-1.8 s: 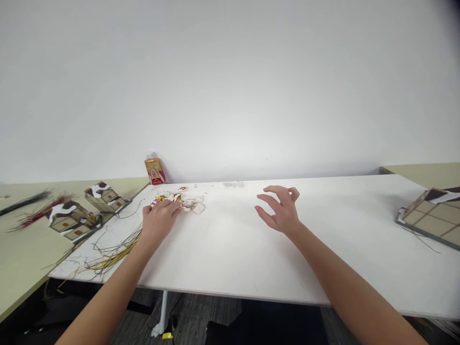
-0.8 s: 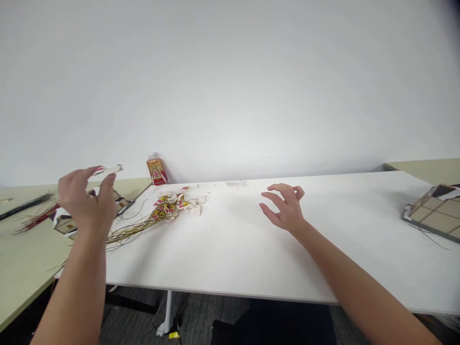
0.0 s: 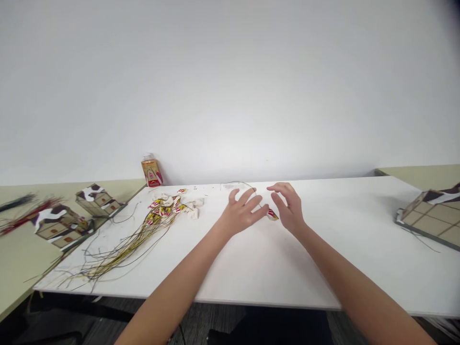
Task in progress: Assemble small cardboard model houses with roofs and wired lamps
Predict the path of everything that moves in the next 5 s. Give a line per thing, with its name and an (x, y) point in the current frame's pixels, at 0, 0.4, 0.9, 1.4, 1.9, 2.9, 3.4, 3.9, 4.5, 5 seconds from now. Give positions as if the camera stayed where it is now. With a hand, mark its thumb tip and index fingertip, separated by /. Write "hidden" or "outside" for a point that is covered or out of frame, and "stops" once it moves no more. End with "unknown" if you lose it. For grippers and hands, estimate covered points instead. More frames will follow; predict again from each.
small cardboard model house with snowy roof: (431, 218) (431, 218) (431, 218) (431, 218) (431, 218) (457, 207) (403, 194) (293, 184) (273, 190) (268, 188)
red-striped and yellow lamp piece on a wire: (272, 214) (284, 239) (283, 235) (278, 234) (296, 210) (351, 212) (342, 209) (278, 205) (254, 211) (275, 212)
left hand: (260, 208)/(264, 209) (275, 230)/(275, 232) (273, 227)/(274, 228) (266, 225)/(275, 226) (265, 225)/(280, 220) (272, 228)/(284, 220) (270, 227)/(284, 220) (269, 219)/(262, 191) (269, 216)/(249, 191) (262, 210)/(245, 191)
right hand: (274, 194)/(267, 192) (267, 199)/(271, 209) (268, 198)/(270, 206) (299, 170)/(298, 186) (332, 166)/(335, 178) (417, 188)/outside (386, 180)/(435, 193) (297, 177)/(296, 175) (287, 182)/(271, 182) (280, 183)/(275, 188)

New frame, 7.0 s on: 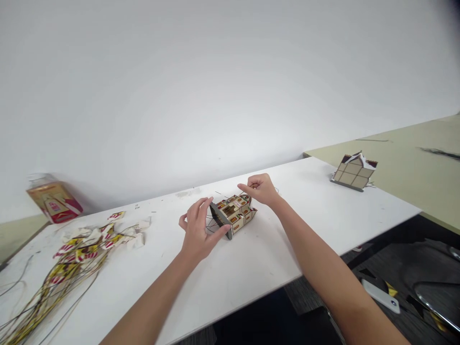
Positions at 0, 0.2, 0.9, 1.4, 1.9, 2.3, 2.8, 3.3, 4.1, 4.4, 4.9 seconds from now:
left hand: (226, 223)/(214, 200) (223, 218)/(219, 202) (219, 218)/(223, 217) (210, 214)/(216, 210) (209, 211)/(214, 211) (208, 212)/(213, 212) (207, 211)/(212, 212) (207, 213)/(213, 212) (202, 206)/(205, 207) (206, 209)/(209, 210) (208, 209)/(211, 211)
right hand: (239, 185)/(255, 194) (229, 193)/(247, 201) (216, 207)/(238, 213) (234, 185)/(246, 195) (231, 196)/(229, 199) (219, 208)/(215, 209) (218, 209)/(217, 213) (219, 212)/(216, 217) (227, 197)/(229, 198) (229, 196)/(230, 200) (228, 198)/(231, 201)

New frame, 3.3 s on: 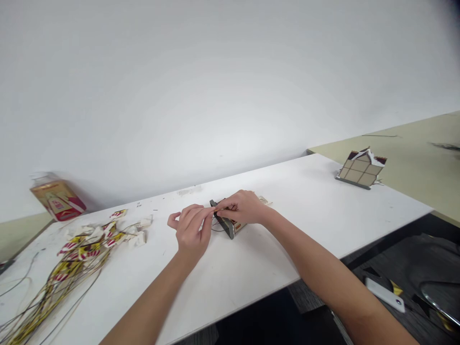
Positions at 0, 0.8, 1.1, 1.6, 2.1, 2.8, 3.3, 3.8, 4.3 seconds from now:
left hand: (207, 212)/(214, 211) (202, 204)/(205, 206) (207, 208)/(210, 209) (209, 208)/(212, 209) (206, 208)/(209, 211) (208, 209)/(211, 210) stops
right hand: (220, 211)/(217, 215) (229, 195)/(230, 197) (230, 194)/(232, 198) (229, 196)/(233, 200) (218, 204)/(211, 206) (220, 206)/(221, 209) (225, 201)/(221, 204) (225, 201)/(224, 204) (223, 202)/(225, 205)

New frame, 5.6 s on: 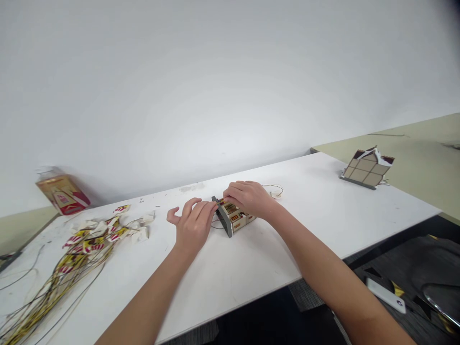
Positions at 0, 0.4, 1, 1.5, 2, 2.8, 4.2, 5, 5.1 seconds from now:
left hand: (212, 205)/(214, 206) (212, 204)/(213, 206) (211, 205)/(213, 206) (211, 205)/(212, 207) (212, 205)/(214, 206) (212, 206)/(214, 207) (214, 211)/(213, 213) (215, 212)/(215, 218) (215, 212)/(215, 218)
right hand: (226, 195)/(229, 199) (226, 196)/(229, 200) (226, 198)/(226, 201) (227, 198)/(225, 203) (225, 198)/(227, 202) (224, 199)/(227, 202) (236, 198)/(237, 201) (229, 205)/(231, 211) (229, 205)/(231, 211)

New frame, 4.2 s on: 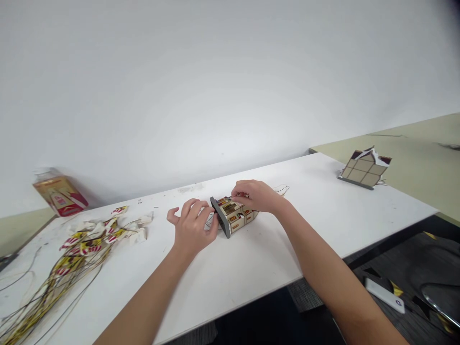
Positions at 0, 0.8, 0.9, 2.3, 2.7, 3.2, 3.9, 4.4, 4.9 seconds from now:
red-striped and yellow lamp piece on a wire: (279, 194) (278, 195) (278, 196) hidden hidden (277, 196) (275, 196) (269, 203) (260, 210)
left hand: (213, 212)/(212, 213) (214, 213)/(214, 218) (214, 213)/(214, 218) (211, 214)/(215, 219) (211, 214)/(215, 220) (211, 214)/(215, 220) (210, 215)/(215, 221) stops
right hand: (235, 198)/(236, 202) (228, 206)/(229, 211) (228, 206)/(229, 211) (245, 196)/(243, 199) (252, 190)/(259, 191) (274, 194)/(274, 192) (268, 185)/(282, 189) (259, 185)/(266, 194) (247, 192)/(257, 201)

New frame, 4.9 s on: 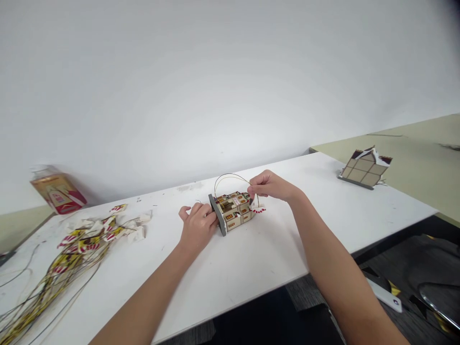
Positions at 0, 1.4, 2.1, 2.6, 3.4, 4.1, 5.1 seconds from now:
red-striped and yellow lamp piece on a wire: (259, 209) (258, 205) (268, 208) (263, 208) (262, 209) (255, 203) (227, 204)
left hand: (212, 213)/(212, 223) (193, 202)/(187, 216) (208, 199)/(199, 219) (219, 208)/(211, 217) (220, 209)/(214, 222) (222, 210)/(216, 224) (215, 210)/(211, 205)
right hand: (246, 190)/(256, 200) (244, 197)/(237, 195) (260, 209)/(254, 204) (268, 209)/(260, 202) (269, 209)/(261, 205) (259, 203)/(259, 202) (231, 205)/(237, 203)

